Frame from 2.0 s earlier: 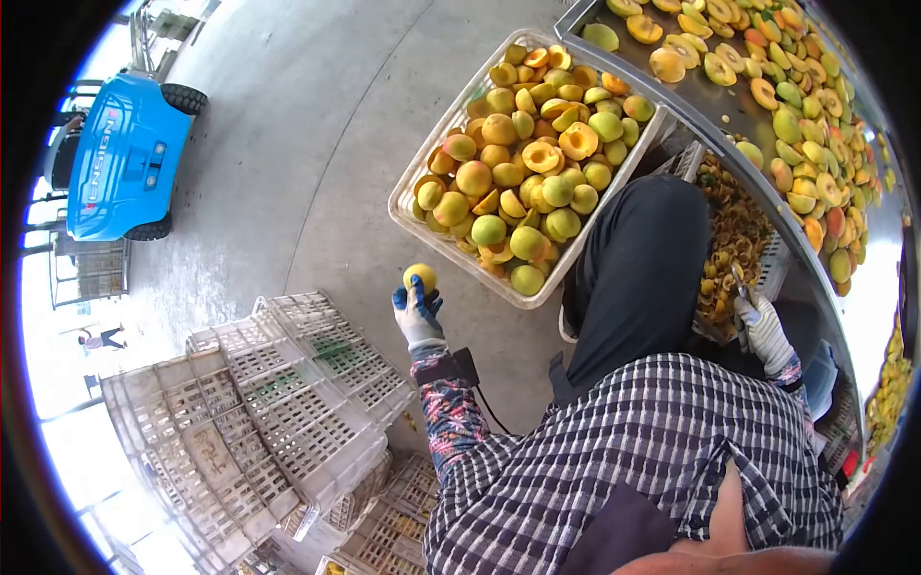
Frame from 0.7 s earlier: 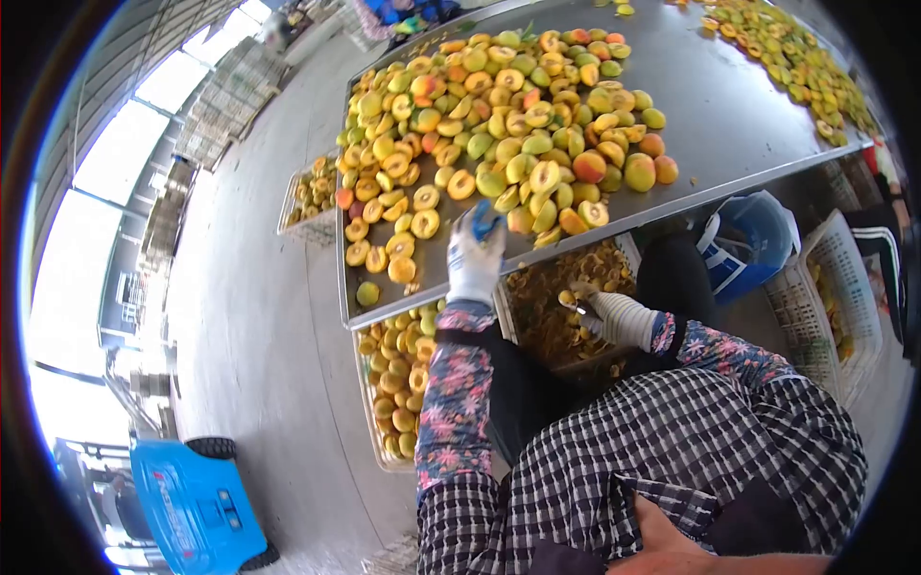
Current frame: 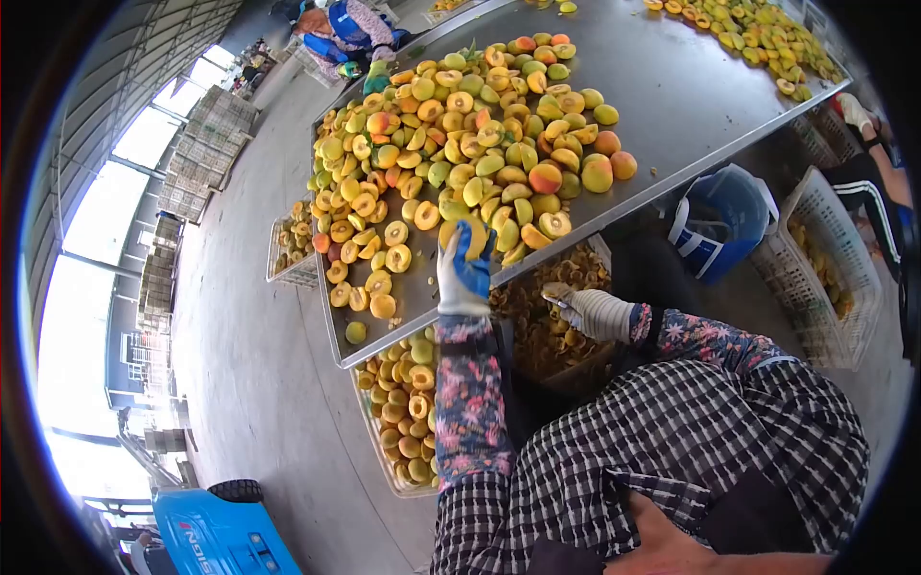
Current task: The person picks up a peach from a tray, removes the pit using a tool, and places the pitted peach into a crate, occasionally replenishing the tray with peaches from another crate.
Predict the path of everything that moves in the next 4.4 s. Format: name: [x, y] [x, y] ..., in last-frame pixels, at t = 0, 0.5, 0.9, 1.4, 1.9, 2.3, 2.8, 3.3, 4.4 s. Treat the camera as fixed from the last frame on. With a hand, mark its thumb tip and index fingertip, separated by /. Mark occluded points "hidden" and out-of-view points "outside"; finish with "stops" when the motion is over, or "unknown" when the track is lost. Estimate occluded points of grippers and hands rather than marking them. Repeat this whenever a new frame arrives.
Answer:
metal pitting tool: [558, 299] [543, 296] [543, 299] [536, 311] [537, 323] [539, 337] [533, 350] [538, 350] [528, 348]
yellow peach half: [471, 237] [514, 324] [533, 315] [524, 323] [523, 330] [519, 332] [511, 340] [521, 343] [521, 334]
left hand: [459, 230]/[459, 217] [510, 316]/[498, 297] [541, 317]/[537, 298] [490, 315]/[516, 301] [488, 316]/[517, 309] [480, 327]/[509, 319] [468, 330]/[506, 317] [493, 316]/[517, 322] [497, 308]/[516, 310]
right hand: [551, 302]/[555, 314] [556, 311]/[535, 296] [560, 316]/[541, 298] [549, 328]/[552, 313] [551, 347]/[553, 331] [544, 355]/[535, 349] [531, 361]/[524, 355] [544, 366]/[540, 355] [532, 341]/[537, 361]

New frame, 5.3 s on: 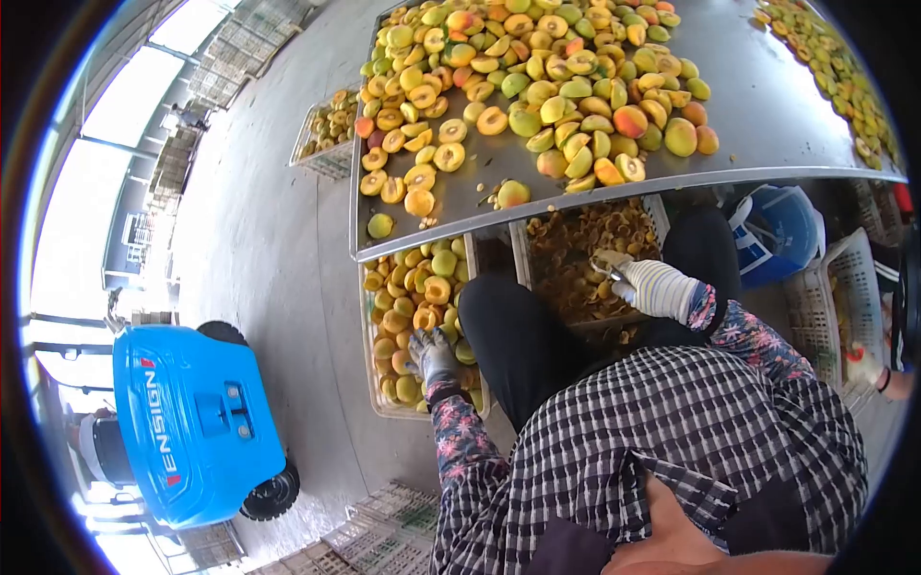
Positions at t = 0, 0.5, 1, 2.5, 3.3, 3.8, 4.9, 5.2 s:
metal pitting tool: [603, 267] [595, 281] [603, 291] [587, 225] [579, 248] [578, 258] [585, 253] [586, 256]
orange-yellow peach half: hidden hidden hidden [565, 214] [566, 234] [568, 241] [576, 242] [578, 243]
left hand: [438, 330]/[416, 329] [592, 164]/[572, 145] [630, 168]/[607, 149] [549, 201]/[555, 184] [521, 215]/[554, 205] [530, 210]/[558, 211] [544, 204]/[574, 218] [545, 205]/[578, 220]
right hand: [619, 289]/[608, 259] [607, 305]/[597, 295] [606, 305]/[595, 274] [590, 249]/[595, 230] [584, 269]/[577, 266] [579, 283]/[579, 279] [588, 262]/[591, 287] [587, 263]/[594, 289]

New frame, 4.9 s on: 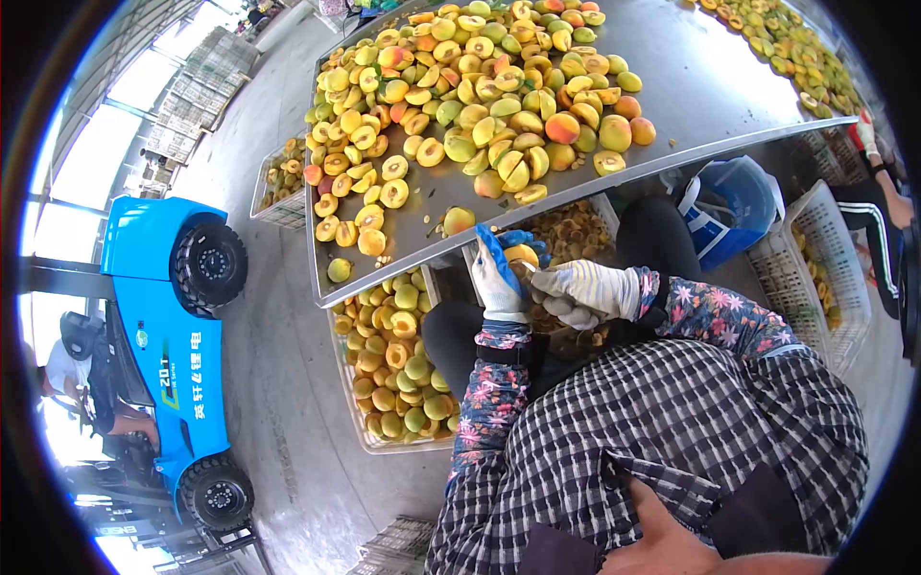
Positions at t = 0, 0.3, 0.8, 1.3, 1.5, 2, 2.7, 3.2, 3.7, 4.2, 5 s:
metal pitting tool: [530, 269] [531, 271] [542, 272] [550, 272] [560, 248] [547, 266] [534, 280] [528, 285] [515, 293] [518, 296] [528, 292]
orange-yellow peach half: [521, 259] [523, 260] [538, 258] [517, 267] [510, 267] [459, 296] [398, 324] [398, 335] hidden hidden hidden
left hand: [483, 228]/[517, 236] [484, 228]/[521, 237] [516, 223]/[535, 232] [480, 232]/[516, 238] [473, 239]/[505, 240] [435, 276]/[447, 270] [413, 340]/[404, 325] [422, 372]/[400, 356] [382, 290]/[363, 285] [366, 294]/[363, 291] [460, 205]/[451, 199]
right hand: [534, 277]/[542, 301] [534, 278]/[545, 302] [545, 276]/[550, 302] [558, 277]/[563, 300] [564, 255]/[565, 280] [548, 283]/[548, 283] [533, 296]/[544, 298] [528, 301]/[538, 304] [513, 309]/[529, 311] [518, 311]/[527, 314] [531, 315]/[540, 308]

